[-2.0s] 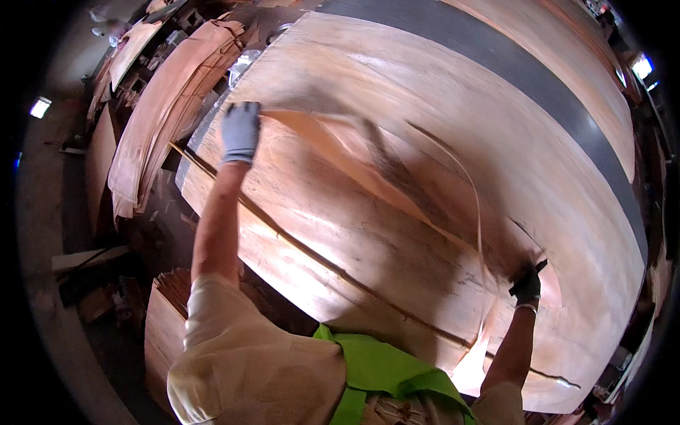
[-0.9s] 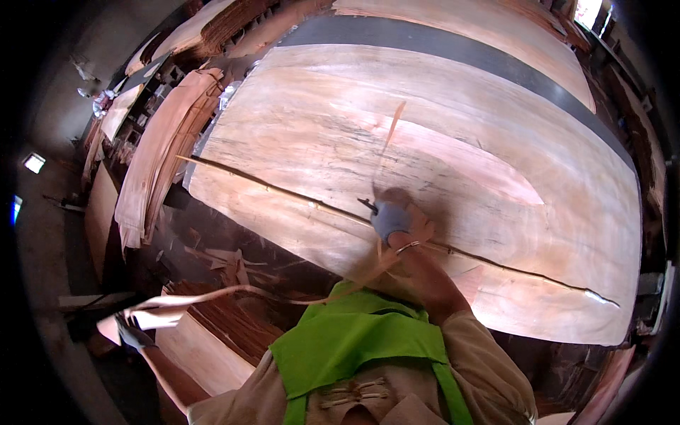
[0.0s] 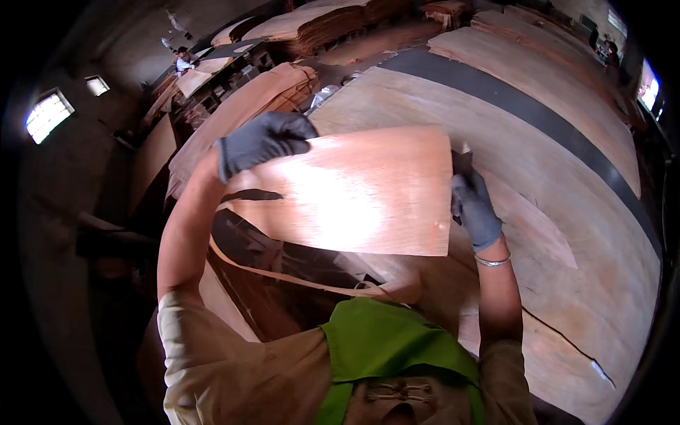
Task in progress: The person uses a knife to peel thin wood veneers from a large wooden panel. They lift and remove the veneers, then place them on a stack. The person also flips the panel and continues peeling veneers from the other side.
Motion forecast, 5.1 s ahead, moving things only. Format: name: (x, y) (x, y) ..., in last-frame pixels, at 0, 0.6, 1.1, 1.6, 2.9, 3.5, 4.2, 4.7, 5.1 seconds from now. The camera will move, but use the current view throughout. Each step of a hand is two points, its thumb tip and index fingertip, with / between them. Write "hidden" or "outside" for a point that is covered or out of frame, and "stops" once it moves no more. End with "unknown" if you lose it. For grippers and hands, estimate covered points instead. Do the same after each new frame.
small dark knife: (462, 165) (458, 179) hidden hidden (474, 200) (481, 194) (465, 181) (454, 172) (474, 214)
reddish veneer strip: (356, 191) (374, 185) (394, 213) (384, 198) (422, 170) (425, 173) (417, 164) (422, 171) (422, 176)
left hand: (308, 151)/(315, 145) (308, 157)/(314, 143) (322, 203)/(328, 187) (321, 213)/(313, 191) (386, 134)/(387, 120) (413, 165)/(415, 153) (408, 151)/(408, 144) (406, 149)/(410, 140) (406, 156)/(411, 144)
right hand: (442, 183)/(443, 162) (437, 182)/(438, 184) (424, 226)/(424, 229) (414, 181)/(416, 185) (463, 200)/(460, 204) (473, 196)/(477, 198) (416, 149)/(416, 151) (456, 173)/(457, 175) (475, 221)/(480, 225)

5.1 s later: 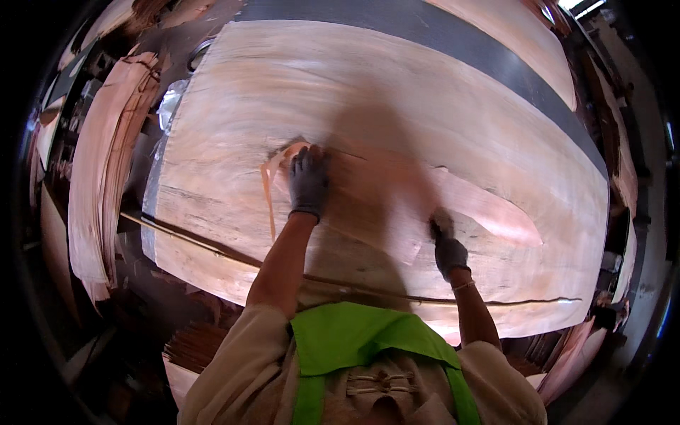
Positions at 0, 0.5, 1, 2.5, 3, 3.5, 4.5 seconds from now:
small dark knife: (436, 226) hidden hidden (446, 182) (434, 174) (446, 175) (403, 169)
reddish veneer strip: (359, 202) (384, 197) (348, 200) (366, 204) (364, 202) (365, 204) (325, 211)
left hand: (325, 175)/(328, 154) (327, 170)/(321, 147) (332, 175)/(332, 156) (324, 173)/(331, 157) (323, 172)/(331, 154) (325, 173)/(332, 157) (266, 185)/(254, 157)
right hand: (440, 239)/(445, 237) (342, 167)/(342, 158) (361, 192)/(362, 188) (431, 188)/(434, 193) (429, 187)/(444, 175) (438, 185)/(445, 182) (393, 189)/(400, 188)

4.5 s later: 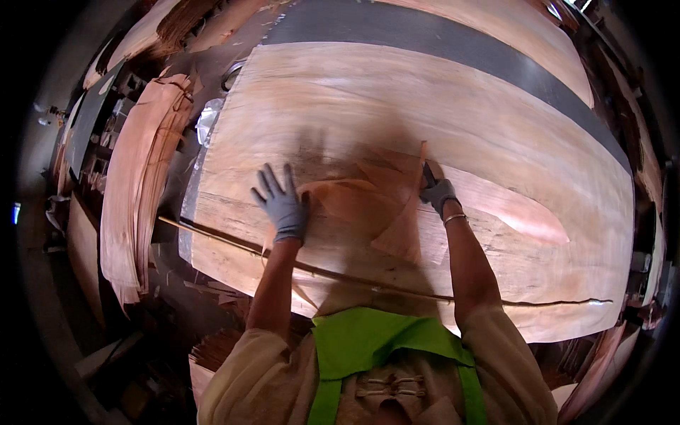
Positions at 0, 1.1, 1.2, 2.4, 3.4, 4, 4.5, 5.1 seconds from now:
small dark knife: (428, 174) (427, 160) (420, 160) outside hidden (386, 226) (384, 194) (399, 154)
reddish veneer strip: (356, 212) (240, 370) (242, 372) hidden hidden hidden hidden hidden
white tape strip: hidden hidden hidden outside (449, 345) (360, 209) (364, 190) (379, 187)
left hand: (300, 190)/(288, 164) (219, 360)/(209, 358) (212, 361)/(201, 358) (260, 28)/(261, 14) (344, 309)/(355, 303) (314, 197)/(320, 182) (349, 182)/(362, 175) (360, 161)/(374, 151)
right hand: (420, 194)/(427, 193) (417, 172)/(418, 153) (413, 170)/(414, 155) outside (379, 310)/(390, 293) (368, 226)/(365, 233) (364, 193)/(362, 193) (380, 160)/(397, 152)

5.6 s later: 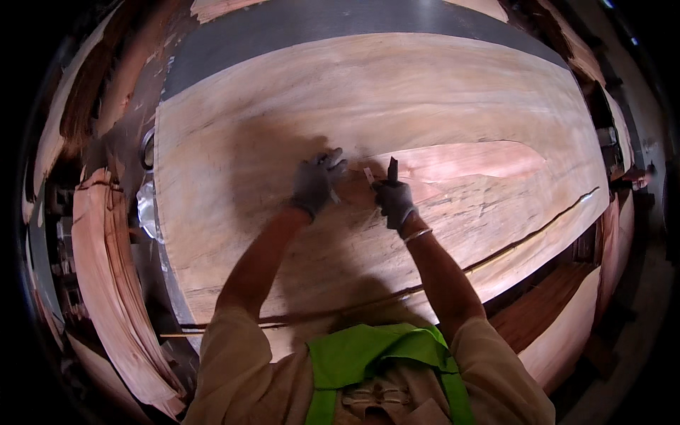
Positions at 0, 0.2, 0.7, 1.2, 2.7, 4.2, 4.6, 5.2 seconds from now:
small dark knife: (392, 172) (394, 168) (434, 200) (452, 203) (441, 115) (541, 271) (533, 223) (525, 193)
white tape strip: (370, 177) (377, 181) (413, 194) (435, 205) (436, 193) stops
white tape strip: hidden hidden hidden hidden hidden (392, 136) (473, 264) (482, 182)
left hand: (339, 179)/(348, 164) (363, 191)/(374, 177) (375, 187)/(386, 174) (419, 199)/(431, 194) (386, 147)/(396, 127) (575, 296)/(582, 260) (526, 285)/(527, 281) (484, 169)/(481, 160)
right hand: (374, 185)/(384, 167) (379, 179)/(378, 180) (414, 204)/(417, 191) (437, 207)/(446, 191) (427, 115)/(428, 121) (533, 277)/(536, 246) (517, 298)/(514, 296) (517, 200)/(512, 202)

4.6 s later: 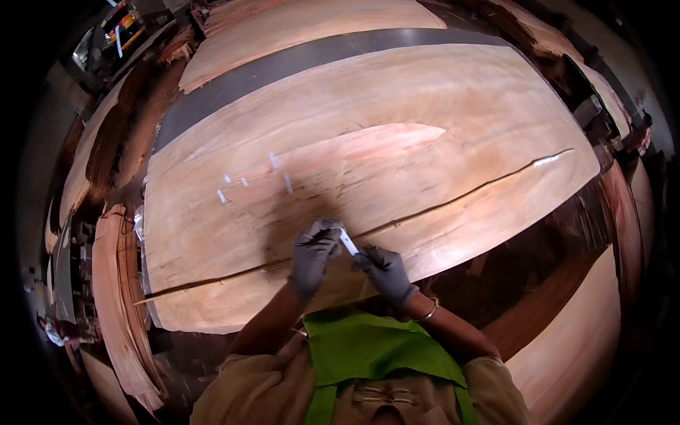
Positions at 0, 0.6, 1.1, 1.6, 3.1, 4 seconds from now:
small dark knife: (319, 163) (396, 161) (375, 137) (416, 123) (441, 153) (383, 153)
white tape strip: (347, 243) (378, 173) (373, 179) (409, 161) (429, 175) (390, 171)
left hand: (333, 230)/(339, 227) (342, 152)/(342, 146) (355, 148)/(356, 139) (387, 134)/(392, 125) (421, 161)/(426, 151) (375, 167)/(376, 159)
right hand: (360, 261)/(353, 257) (384, 170)/(383, 174) (366, 147)/(369, 136) (408, 129)/(410, 122) (434, 158)/(432, 153) (376, 158)/(384, 165)

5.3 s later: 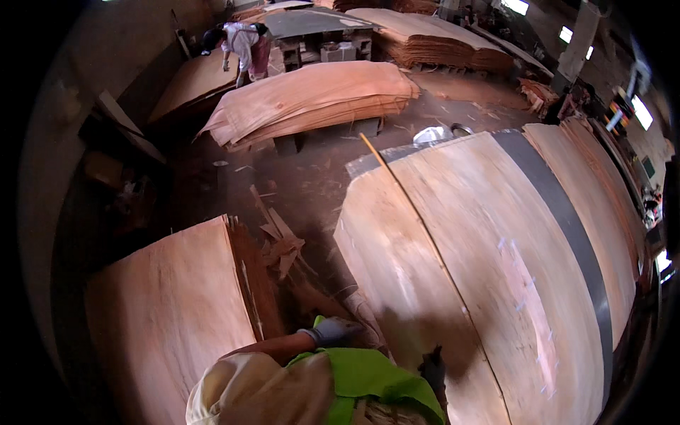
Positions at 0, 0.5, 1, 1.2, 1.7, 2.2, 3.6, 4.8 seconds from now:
small dark knife: (437, 354) (361, 242) hidden hidden hidden hidden hidden hidden
large pale veneer sheet: (489, 276) (489, 276) (489, 276) (489, 276) (489, 276) (489, 276) (488, 296) (463, 331)
long bamboo stick: (457, 292) (457, 292) (457, 292) (457, 292) (457, 292) (462, 269) (494, 246) (372, 183)
left hand: (351, 339)/(362, 330) (287, 263)/(291, 251) (306, 187)/(315, 180) (303, 157)/(312, 152) (322, 125)/(330, 125) (395, 116)/(403, 119) (459, 162)/(464, 169) (391, 131)/(389, 141)
right hand: (425, 356)/(423, 360) (351, 246)/(351, 253) (350, 179)/(346, 179) (353, 167)/(348, 169) (375, 154)/(372, 156) (401, 145)/(402, 146) (416, 147)/(416, 152) (431, 179)/(423, 186)

